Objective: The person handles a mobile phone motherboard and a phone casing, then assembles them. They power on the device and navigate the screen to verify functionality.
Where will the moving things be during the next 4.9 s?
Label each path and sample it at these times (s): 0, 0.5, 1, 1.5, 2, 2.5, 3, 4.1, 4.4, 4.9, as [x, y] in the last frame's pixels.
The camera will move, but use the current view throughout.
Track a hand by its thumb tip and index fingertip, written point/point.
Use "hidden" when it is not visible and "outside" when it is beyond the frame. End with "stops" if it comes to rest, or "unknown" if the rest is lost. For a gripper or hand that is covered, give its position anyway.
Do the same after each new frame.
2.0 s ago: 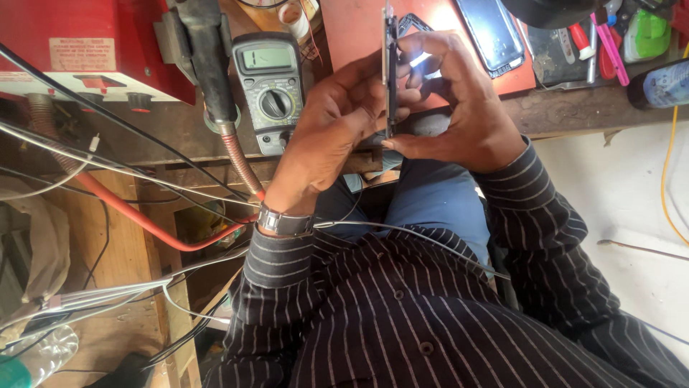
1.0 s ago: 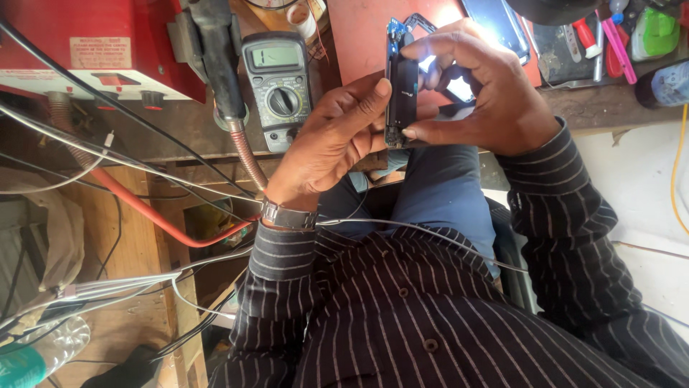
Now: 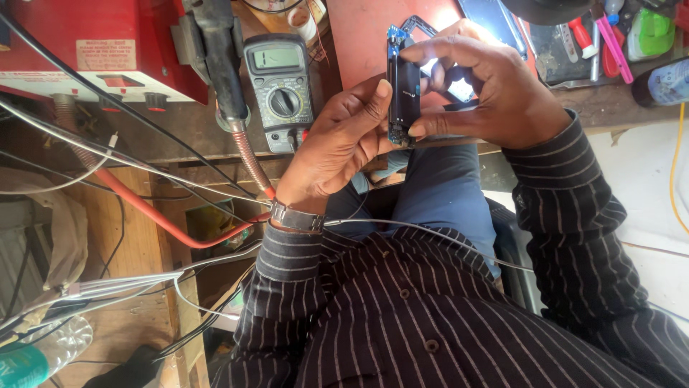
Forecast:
phone motherboard with screen, white keypad and battery: [401, 85] [401, 84] [406, 70] [381, 59] [386, 58] [388, 60] [392, 62] [388, 65] [387, 70] [387, 73]
left hand: [379, 89]/[416, 81] [388, 84]/[416, 63] [391, 93]/[399, 54] [394, 88]/[357, 34] [397, 84]/[370, 43] [400, 85]/[367, 41] [397, 87]/[367, 44] [392, 85]/[367, 51] [391, 93]/[366, 56] [390, 98]/[365, 58]
right hand: [417, 136]/[406, 58] [404, 158]/[399, 47] [405, 143]/[420, 37] [418, 112]/[420, 42] [413, 87]/[406, 64] [414, 88]/[410, 67] [419, 93]/[415, 75] [415, 95]/[408, 76] [413, 100]/[407, 80] [412, 102]/[408, 82]

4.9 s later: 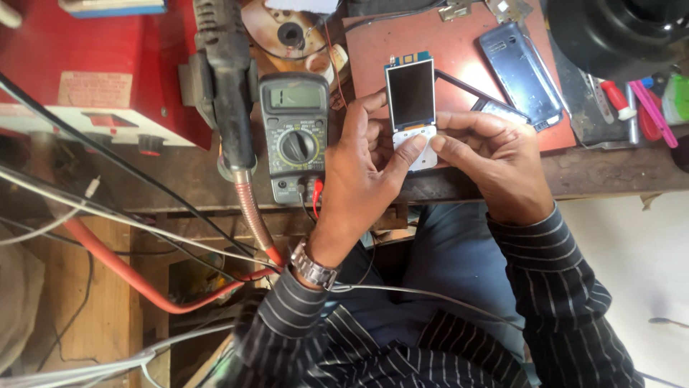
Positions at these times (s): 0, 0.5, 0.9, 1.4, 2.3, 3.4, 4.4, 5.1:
left hand: [419, 136]/[390, 93] [420, 139]/[392, 95] [419, 139]/[390, 93] [415, 138]/[384, 94] [422, 146]/[394, 108] [417, 147]/[391, 100] [416, 147]/[389, 104] [418, 145]/[384, 100]

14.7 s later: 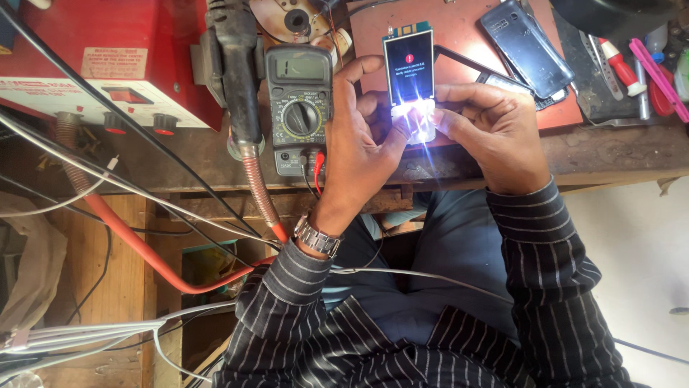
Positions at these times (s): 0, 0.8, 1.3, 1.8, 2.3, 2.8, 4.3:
left hand: [415, 112]/[378, 61] [414, 111]/[377, 59] [414, 110]/[377, 58] [413, 114]/[379, 60] [414, 116]/[380, 62] [415, 112]/[380, 64] [396, 125]/[366, 53]

